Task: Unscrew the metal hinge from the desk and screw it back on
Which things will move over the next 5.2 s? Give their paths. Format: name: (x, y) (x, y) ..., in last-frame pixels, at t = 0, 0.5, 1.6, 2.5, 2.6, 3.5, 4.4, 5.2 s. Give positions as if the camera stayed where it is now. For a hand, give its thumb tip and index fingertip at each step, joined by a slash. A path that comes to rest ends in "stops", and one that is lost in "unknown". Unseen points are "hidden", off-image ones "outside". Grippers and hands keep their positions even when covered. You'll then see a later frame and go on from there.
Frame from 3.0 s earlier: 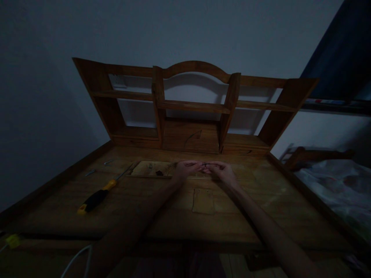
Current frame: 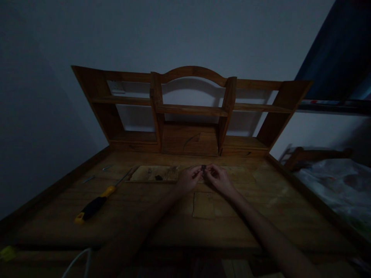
left hand: (202, 173)/(206, 168) (203, 173)/(206, 168) (205, 173)/(205, 170) (202, 169)/(198, 170) (201, 168)/(198, 170) (205, 172)/(201, 173) (202, 171)/(203, 170) (201, 168)/(204, 165)

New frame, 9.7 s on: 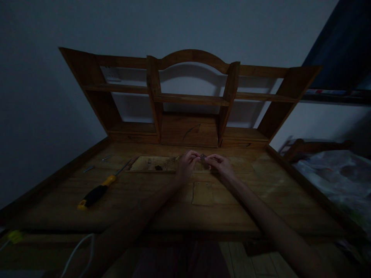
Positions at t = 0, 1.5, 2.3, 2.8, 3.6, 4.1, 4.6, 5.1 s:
left hand: (200, 158)/(199, 157) (204, 162)/(207, 159) (203, 163)/(206, 155) (202, 162)/(203, 151) (205, 163)/(205, 161) (205, 164)/(204, 161) (202, 163)/(204, 158) (201, 160)/(203, 159)

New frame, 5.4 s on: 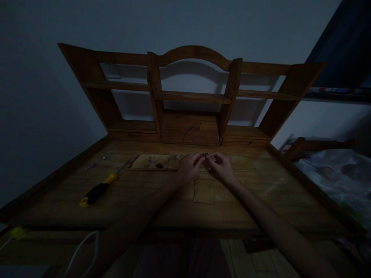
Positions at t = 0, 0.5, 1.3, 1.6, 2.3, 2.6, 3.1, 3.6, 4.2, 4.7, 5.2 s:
small metal hinge: (205, 156) (204, 156) (206, 160) (205, 158) (206, 161) (206, 161) (205, 158) (208, 161) (209, 171) (206, 162) (205, 162)
left hand: (204, 159)/(202, 161) (201, 157)/(201, 162) (204, 158)/(205, 161) (204, 157)/(204, 158) (204, 158)/(203, 164) (204, 158)/(202, 164) (202, 158)/(202, 161) (207, 163)/(205, 162) (209, 170)/(207, 173) (205, 160)/(203, 162) (209, 166)/(203, 166)
right hand: (207, 158)/(208, 159) (206, 158)/(207, 159) (209, 156)/(209, 161) (207, 158)/(207, 158) (208, 157)/(209, 164) (208, 157)/(208, 164) (205, 161)/(207, 161) (208, 157)/(209, 162) (210, 172)/(211, 176) (208, 162)/(209, 165) (206, 165)/(207, 167)

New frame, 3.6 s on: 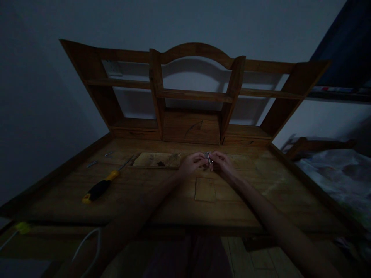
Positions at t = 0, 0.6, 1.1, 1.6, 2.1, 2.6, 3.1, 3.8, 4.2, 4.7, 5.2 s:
small metal hinge: (209, 160) (210, 169) (207, 161) (207, 160) (206, 162) (208, 157) (208, 159) (209, 157) (206, 159) stops
left hand: (209, 161)/(206, 160) (211, 168)/(209, 172) (206, 158)/(204, 160) (211, 165)/(204, 165) (208, 161)/(204, 161) (208, 160)/(208, 158) (207, 159)/(205, 158) (208, 159)/(205, 157) (205, 157)/(204, 154) (205, 156)/(203, 153) (204, 154)/(202, 154)
right hand: (210, 155)/(210, 160) (212, 171)/(212, 174) (210, 160)/(211, 164) (207, 163)/(208, 166) (208, 162)/(207, 166) (210, 161)/(212, 164) (210, 160)/(210, 161) (209, 159)/(211, 163) (209, 158)/(213, 164) (212, 155)/(212, 161) (209, 157)/(210, 161)

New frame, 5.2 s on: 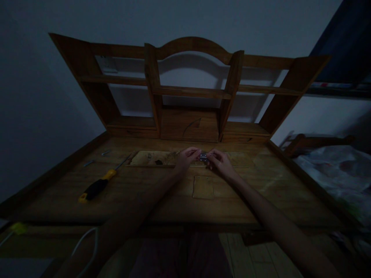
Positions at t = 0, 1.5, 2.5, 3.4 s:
small metal hinge: (203, 157) (199, 162) stops
left hand: (202, 151)/(201, 152) (199, 159)/(198, 159) (191, 164)/(192, 164) (194, 166)/(193, 167)
right hand: (207, 154)/(208, 158) (203, 160)/(201, 161) (203, 165)/(201, 166) (204, 165)/(205, 167)

